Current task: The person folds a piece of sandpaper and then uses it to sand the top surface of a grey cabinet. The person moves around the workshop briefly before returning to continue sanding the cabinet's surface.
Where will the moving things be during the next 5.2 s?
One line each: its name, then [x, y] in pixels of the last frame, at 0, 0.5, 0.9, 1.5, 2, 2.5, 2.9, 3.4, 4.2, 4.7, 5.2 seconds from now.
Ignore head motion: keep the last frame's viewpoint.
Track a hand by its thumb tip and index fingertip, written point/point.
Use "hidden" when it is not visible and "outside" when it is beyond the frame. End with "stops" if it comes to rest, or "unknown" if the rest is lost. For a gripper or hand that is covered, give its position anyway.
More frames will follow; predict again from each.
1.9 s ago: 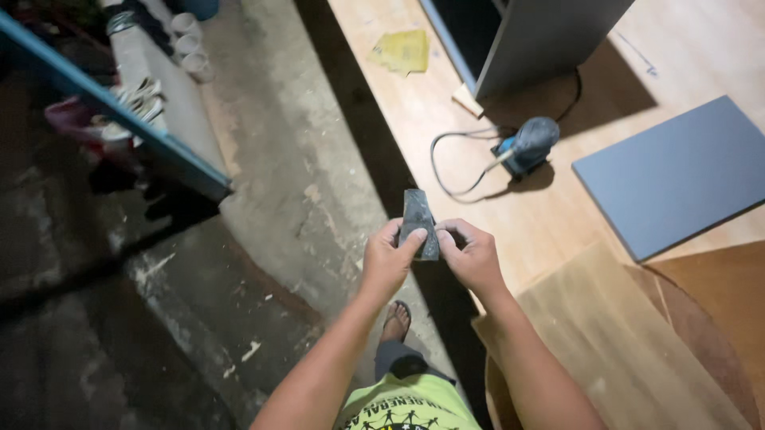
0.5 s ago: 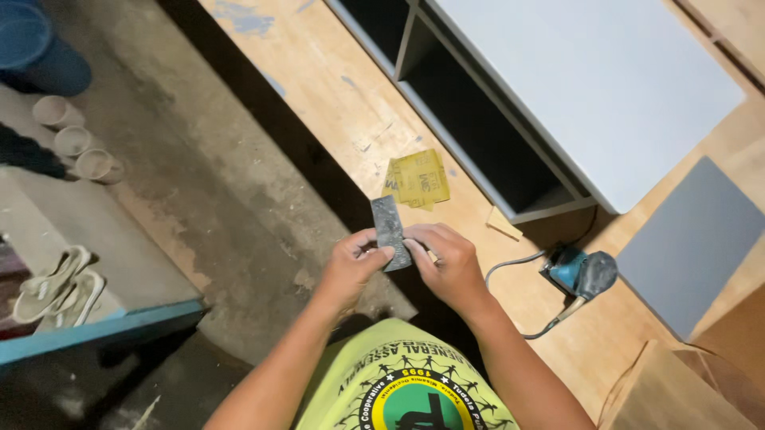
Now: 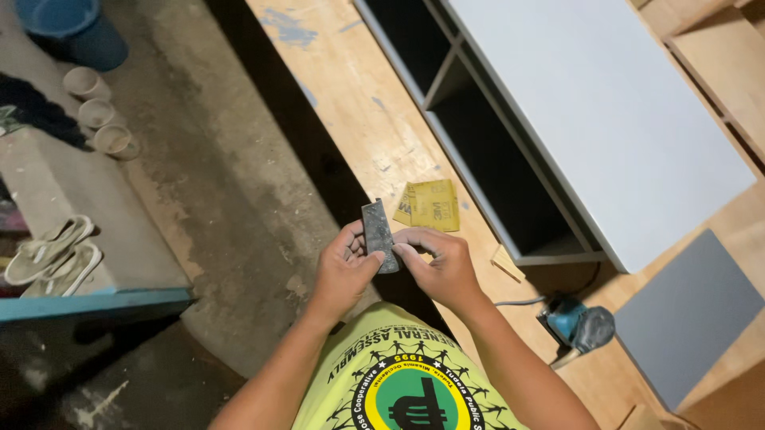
folded dark grey sandpaper: [379, 235] [361, 234] [341, 226] [331, 237] [323, 241] [337, 232] [333, 228] [331, 233] [326, 224] [330, 227] [333, 237]
left hand: [384, 253]/[379, 221] [370, 251]/[369, 225] [350, 246]/[346, 229] [334, 257]/[334, 237] [330, 260]/[324, 239] [337, 259]/[337, 233] [337, 257]/[334, 234] [333, 257]/[336, 235] [334, 258]/[335, 249] [343, 259]/[338, 255] [341, 269]/[339, 257]
right hand: [396, 243]/[392, 244] [380, 239]/[376, 239] [355, 243]/[347, 242] [340, 251]/[337, 253] [333, 254]/[328, 259] [351, 251]/[345, 251] [342, 253]/[335, 255] [339, 264]/[338, 252] [344, 264]/[339, 263] [348, 263]/[342, 265] [352, 271]/[345, 269]

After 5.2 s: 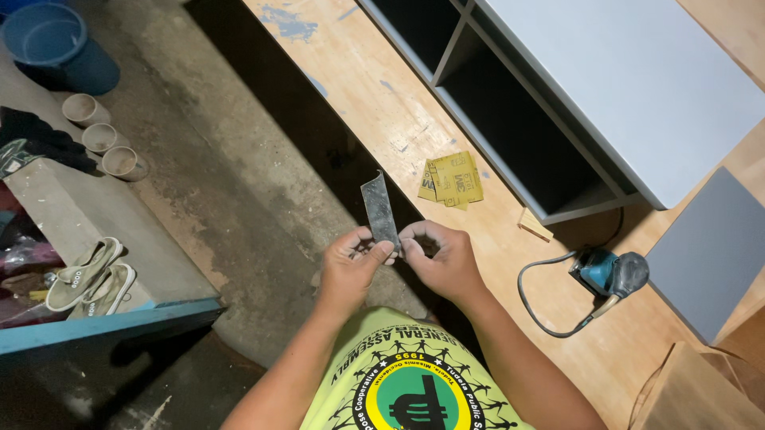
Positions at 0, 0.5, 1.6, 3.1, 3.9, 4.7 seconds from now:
folded dark grey sandpaper: [380, 214] [370, 216] [388, 208] [382, 202] [377, 213] [366, 207]
right hand: [406, 242]/[399, 241] [404, 247]/[398, 245] [410, 235]/[408, 233] [408, 227]/[404, 223] [401, 237]/[397, 233] [399, 233]/[394, 234]

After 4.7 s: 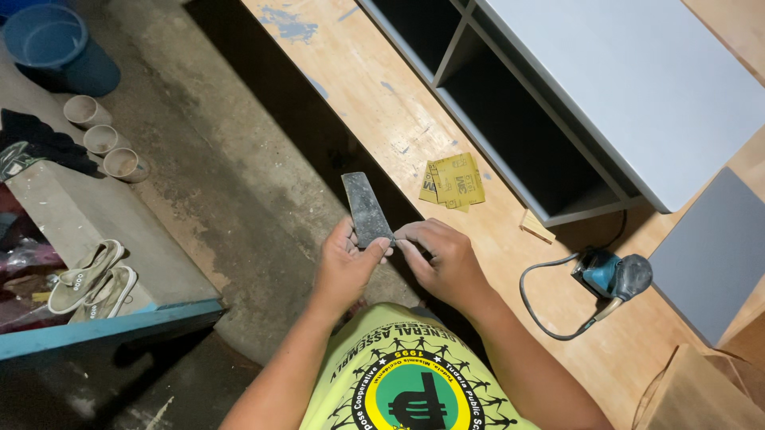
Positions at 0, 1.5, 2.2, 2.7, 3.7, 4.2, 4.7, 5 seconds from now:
folded dark grey sandpaper: [367, 211] [373, 213] [388, 211] [376, 198] [380, 175] [379, 166] [390, 177] [391, 181]
left hand: [387, 242]/[377, 227] [383, 244]/[380, 227] [386, 241]/[392, 225] [386, 239]/[382, 220] [394, 188]/[390, 184] [392, 182]/[391, 181] [396, 196]/[398, 191] [396, 199]/[400, 194]
right hand: [401, 239]/[395, 240] [402, 239]/[400, 238] [405, 241]/[400, 238] [400, 231]/[394, 225] [405, 194]/[408, 175] [404, 184]/[400, 183] [411, 191]/[411, 196] [413, 197]/[413, 199]

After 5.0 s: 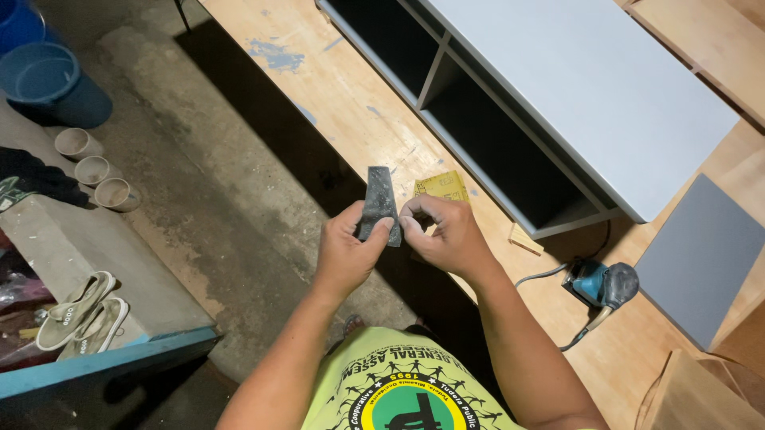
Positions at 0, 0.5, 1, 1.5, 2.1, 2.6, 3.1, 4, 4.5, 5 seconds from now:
folded dark grey sandpaper: [380, 205] [375, 196] [381, 190] [393, 180] [390, 122] [367, 94] [366, 74] [374, 64] [339, 47] [334, 47]
left hand: [386, 222]/[390, 218] [383, 212]/[387, 208] [395, 227]/[390, 202] [395, 214]/[400, 196] [398, 159]/[399, 143] [372, 122]/[374, 117] [366, 86]/[363, 98] [369, 86]/[372, 81] [332, 64]/[338, 61] [330, 60]/[335, 59]
right hand: [402, 220]/[402, 222] [405, 208]/[401, 209] [403, 217]/[399, 216] [409, 207]/[409, 210] [411, 139]/[412, 147] [374, 116]/[386, 93] [370, 89]/[387, 68] [381, 84]/[403, 54] [348, 73]/[367, 41] [342, 73]/[358, 37]

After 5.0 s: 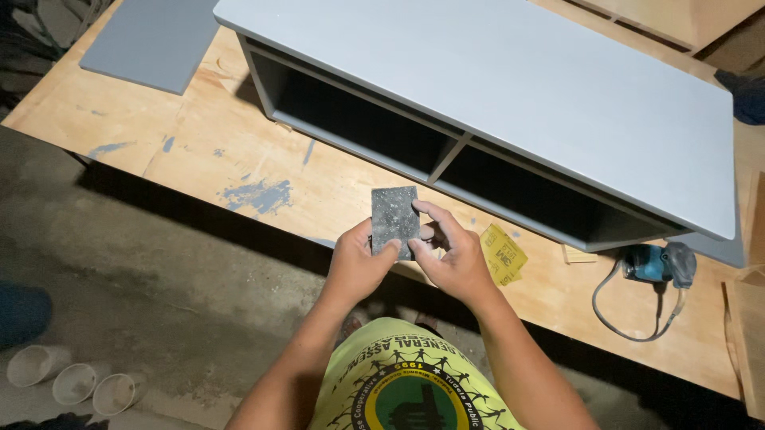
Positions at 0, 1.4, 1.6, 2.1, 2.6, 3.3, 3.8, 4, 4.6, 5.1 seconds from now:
folded dark grey sandpaper: [394, 221] [407, 216] [404, 217] [398, 218] [403, 222] [405, 228] [400, 236] [401, 232] [404, 244] [407, 242]
left hand: [400, 239]/[403, 234] [410, 245]/[415, 228] [408, 240]/[413, 221] [408, 232]/[409, 230] [411, 236]/[413, 237] [402, 245]/[415, 241] [407, 241]/[410, 240] [407, 235]/[409, 240] [404, 239]/[410, 236] [401, 242]/[410, 233]
right hand: [415, 243]/[416, 201] [421, 232]/[419, 234] [420, 232]/[418, 230] [416, 228]/[413, 230] [421, 230]/[418, 235] [424, 237]/[423, 241] [423, 244]/[426, 254] [431, 233]/[430, 245] [419, 236]/[416, 236] [420, 236]/[414, 240]

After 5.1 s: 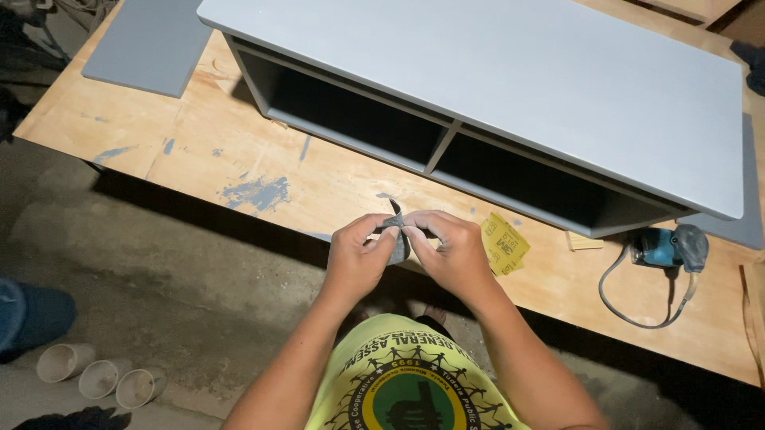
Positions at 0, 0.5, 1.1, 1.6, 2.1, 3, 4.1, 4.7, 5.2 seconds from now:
folded dark grey sandpaper: [397, 232] [395, 234] [399, 244] [397, 232] [412, 214] [387, 206] [388, 218] stops
left hand: [392, 232]/[402, 223] [388, 235]/[397, 228] [398, 237]/[406, 229] [398, 228]/[395, 212] [408, 240]/[402, 231] [401, 243]/[403, 240] [399, 247]/[398, 250] [398, 249]/[396, 256] [395, 252]/[394, 260]
right hand: [408, 226]/[403, 229] [408, 227]/[406, 232] [410, 224]/[408, 229] [410, 236]/[413, 217] [423, 220]/[439, 205] [411, 235]/[407, 237] [411, 243]/[412, 250] stops

